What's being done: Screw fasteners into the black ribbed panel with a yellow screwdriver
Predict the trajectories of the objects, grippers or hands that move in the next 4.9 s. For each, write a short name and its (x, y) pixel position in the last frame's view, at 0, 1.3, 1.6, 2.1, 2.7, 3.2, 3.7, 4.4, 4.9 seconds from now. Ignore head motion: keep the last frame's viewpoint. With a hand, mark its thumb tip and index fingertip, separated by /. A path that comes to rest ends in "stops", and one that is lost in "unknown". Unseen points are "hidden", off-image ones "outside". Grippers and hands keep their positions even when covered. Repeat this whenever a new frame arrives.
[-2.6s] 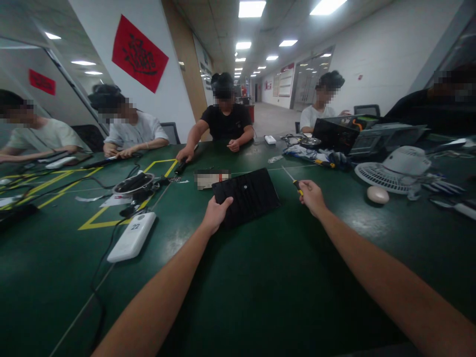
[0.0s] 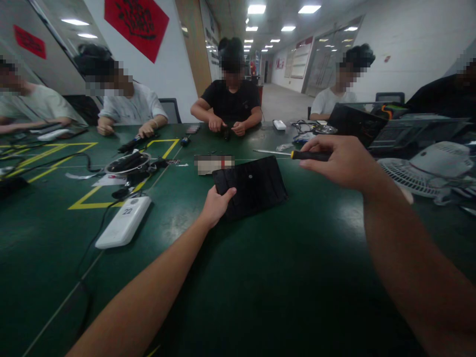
yellow and black screwdriver: (292, 155) (278, 173) (277, 173) (278, 172) (277, 173) (271, 174) (271, 172) (277, 167) (272, 170)
right hand: (301, 164)/(300, 156) (284, 169)/(286, 175) (283, 170)/(285, 176) (283, 169)/(285, 176) (283, 171)/(282, 175) (276, 173)/(274, 175) (277, 171)/(278, 173) (289, 171)/(285, 167) (285, 172)/(282, 170)

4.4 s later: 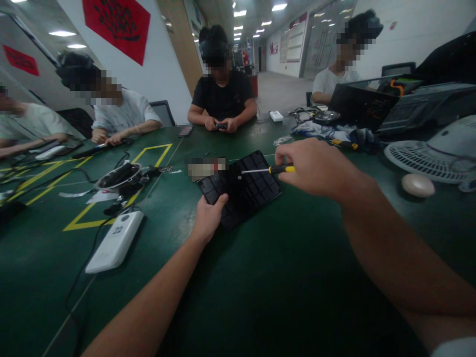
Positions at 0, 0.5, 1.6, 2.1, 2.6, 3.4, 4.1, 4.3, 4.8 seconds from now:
yellow and black screwdriver: (271, 170) (266, 173) (266, 174) (264, 178) (268, 170) (266, 174) (264, 174) (265, 174) (269, 172)
right hand: (285, 173)/(280, 168) (281, 175)/(277, 172) (272, 171)/(277, 174) (272, 183)/(272, 174) (277, 172)/(280, 169) (271, 175)/(277, 177) (276, 176)/(270, 173) (271, 173)/(275, 175) (281, 176)/(278, 169)

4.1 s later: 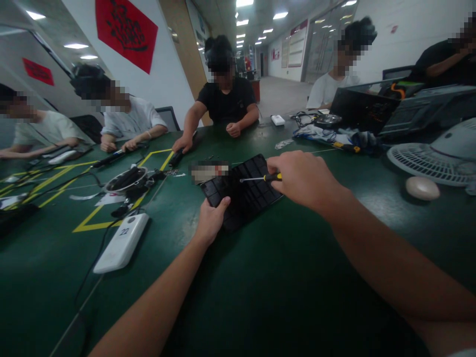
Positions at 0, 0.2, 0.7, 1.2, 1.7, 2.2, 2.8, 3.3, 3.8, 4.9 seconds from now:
right hand: (277, 179)/(272, 176) (272, 176)/(276, 178) (282, 179)/(279, 172) (280, 177)/(277, 174) (279, 178)/(276, 174) (279, 177)/(273, 173) (275, 173)/(281, 174) (273, 174)/(278, 181) stops

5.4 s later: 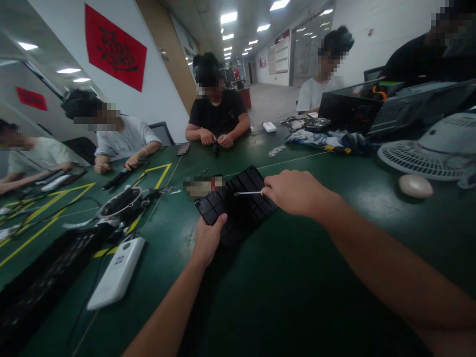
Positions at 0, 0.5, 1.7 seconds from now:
yellow and black screwdriver: (264, 192) (269, 191) (273, 180)
black ribbed panel: (236, 205) (240, 203) (246, 202)
right hand: (265, 188)/(270, 192) (281, 194)/(277, 188) (278, 183)/(281, 179)

